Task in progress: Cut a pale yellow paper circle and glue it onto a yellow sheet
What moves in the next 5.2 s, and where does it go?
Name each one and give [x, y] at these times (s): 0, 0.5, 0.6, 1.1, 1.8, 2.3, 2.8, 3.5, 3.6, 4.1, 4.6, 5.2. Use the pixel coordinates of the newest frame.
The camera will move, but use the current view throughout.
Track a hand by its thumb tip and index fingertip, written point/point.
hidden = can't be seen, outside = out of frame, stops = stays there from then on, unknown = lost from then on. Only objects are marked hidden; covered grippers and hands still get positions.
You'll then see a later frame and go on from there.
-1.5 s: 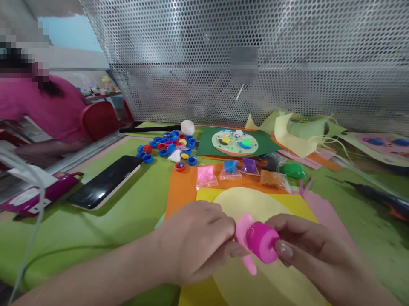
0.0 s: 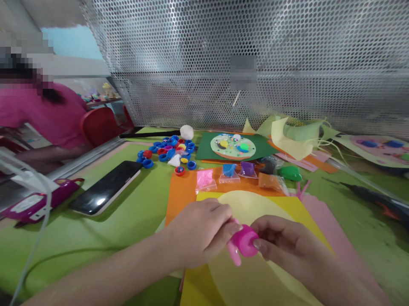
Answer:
magenta bottle cap with pink clay strip: [243, 242] [243, 244] [243, 243] [244, 244] [248, 241] [248, 242] [247, 240] [248, 240] [248, 240] [248, 238] [252, 230] [256, 226]
left hand: [234, 220]/[225, 235] [236, 220]/[229, 235] [235, 219]/[227, 234] [236, 220]/[227, 237] [226, 223]/[246, 204] [227, 221]/[243, 209] [226, 216]/[239, 188] [236, 225]/[250, 201] [236, 227]/[254, 208] [237, 227]/[257, 217] [236, 229]/[222, 232] [244, 237]/[242, 247]
right hand: [245, 246]/[248, 245] [245, 243]/[251, 244] [246, 243]/[251, 243] [247, 242]/[250, 246] [253, 238]/[257, 249] [255, 240]/[257, 251] [252, 238]/[250, 241] [250, 240]/[248, 241] [250, 239]/[249, 242] [249, 240]/[251, 243] [256, 231]/[254, 236] [266, 229]/[259, 233]

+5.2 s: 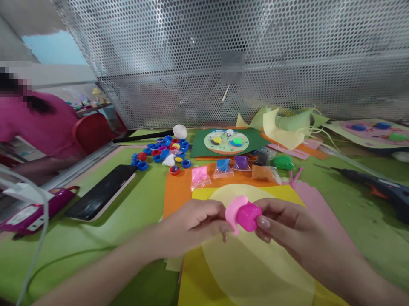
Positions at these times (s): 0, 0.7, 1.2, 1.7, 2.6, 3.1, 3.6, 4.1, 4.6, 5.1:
magenta bottle cap with pink clay strip: [245, 216] [244, 217] [240, 224] [237, 235] [235, 239] [238, 235] [237, 236] [236, 235] [237, 236] [239, 232]
left hand: [234, 227]/[233, 236] [226, 215]/[215, 238] [221, 204]/[207, 224] [226, 215]/[217, 231] [226, 214]/[212, 231] [217, 201]/[225, 192] [228, 214]/[228, 188] [220, 205]/[222, 175] [227, 213]/[230, 185] [219, 201]/[220, 191]
right hand: [250, 217]/[248, 222] [248, 217]/[248, 223] [243, 222]/[249, 230] [238, 231]/[242, 237] [235, 240]/[241, 240] [241, 231]/[243, 237] [239, 232]/[242, 240] [236, 232]/[239, 235] [239, 232]/[241, 237] [241, 229]/[247, 237]

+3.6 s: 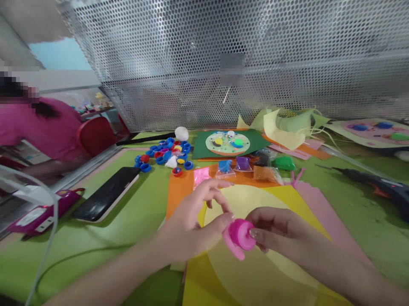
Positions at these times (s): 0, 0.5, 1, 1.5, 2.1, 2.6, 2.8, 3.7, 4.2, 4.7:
magenta bottle cap with pink clay strip: [240, 235] [239, 235] [240, 235] [242, 231] [241, 234] [239, 239] [239, 241] [243, 230] [246, 223] [246, 222]
left hand: [230, 214]/[230, 188] [223, 205]/[225, 176] [229, 213]/[232, 185] [222, 201]/[222, 191] [230, 213]/[221, 231] [233, 214]/[220, 231] [232, 218]/[217, 233] [232, 215]/[222, 237] [234, 240]/[228, 238] [248, 259]/[232, 245]
right hand: [241, 231]/[245, 239] [239, 231]/[242, 235] [241, 230]/[244, 236] [244, 228]/[250, 236] [242, 230]/[245, 237] [239, 239]/[244, 239] [238, 240]/[243, 240] [248, 227]/[251, 236] [252, 223]/[249, 229] [256, 225]/[250, 230]

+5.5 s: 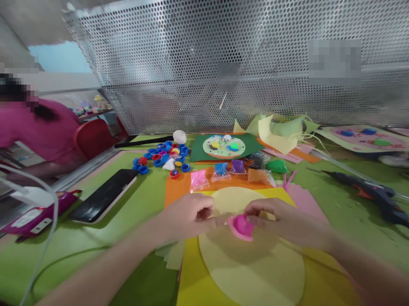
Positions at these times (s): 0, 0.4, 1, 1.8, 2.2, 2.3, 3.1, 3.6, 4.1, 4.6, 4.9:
magenta bottle cap with pink clay strip: [242, 226] [239, 227] [240, 251] [241, 252] [238, 225] [237, 218] [235, 211] [233, 222] [236, 215] [242, 223] [243, 225]
left hand: [222, 221]/[202, 219] [233, 250]/[225, 216] [233, 241]/[232, 214] [230, 256]/[234, 226] [245, 258]/[237, 214] [240, 244]/[232, 210] [224, 198]/[237, 202] [225, 206]/[221, 232] [226, 211]/[218, 237] [201, 187]/[203, 188] [185, 182]/[208, 182]
right hand: [247, 219]/[245, 225] [246, 226]/[242, 224] [282, 262]/[244, 257] [279, 255]/[245, 249] [250, 231]/[245, 228] [246, 222]/[242, 221] [242, 212]/[240, 215] [240, 221]/[240, 226] [243, 210]/[245, 220] [245, 217]/[247, 225] [257, 201]/[255, 206]

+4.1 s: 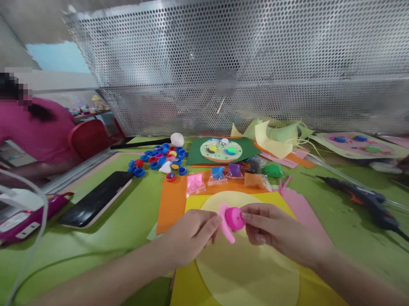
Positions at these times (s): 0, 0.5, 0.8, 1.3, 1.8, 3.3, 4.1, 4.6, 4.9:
magenta bottle cap with pink clay strip: [231, 220] [237, 229] [238, 232] stops
small clear bag of pink clay: [195, 182] [195, 182] [194, 178] [197, 190] [216, 235] [196, 203] [191, 196] [191, 217] [197, 217]
left hand: [221, 215]/[213, 243] [197, 191]/[200, 192] [181, 185]/[205, 186] [196, 197]/[200, 177] [230, 266]/[230, 208] [216, 203]/[212, 220] [214, 213]/[216, 223] [226, 237]/[216, 193] [225, 234]/[217, 199]
right hand: [238, 215]/[241, 226] [241, 222]/[242, 231] [253, 206]/[250, 211] [259, 206]/[248, 205] [252, 265]/[234, 260] [215, 213]/[226, 225] [232, 206]/[220, 207] [227, 215]/[218, 216] [227, 219]/[221, 217]

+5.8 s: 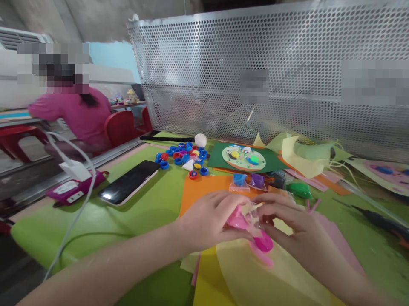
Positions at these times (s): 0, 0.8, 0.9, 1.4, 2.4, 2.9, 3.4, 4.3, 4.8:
small clear bag of pink clay: [242, 220] [243, 225] [244, 223] [237, 215] [233, 236] [232, 240] [230, 239] [227, 219] [227, 214]
left hand: [256, 243]/[248, 207] [255, 247]/[248, 214] [254, 239]/[246, 210] [253, 234]/[244, 199] [241, 206]/[240, 221] [244, 212]/[242, 225] [241, 207]/[236, 221] [233, 193]/[234, 207] [232, 191]/[232, 203]
right hand: [259, 220]/[256, 226] [256, 233]/[255, 238] [260, 221]/[262, 227] [252, 221]/[251, 193] [252, 239]/[248, 232] [253, 249]/[261, 253] [250, 248]/[252, 250] [268, 194]/[267, 201] [261, 206]/[259, 196]

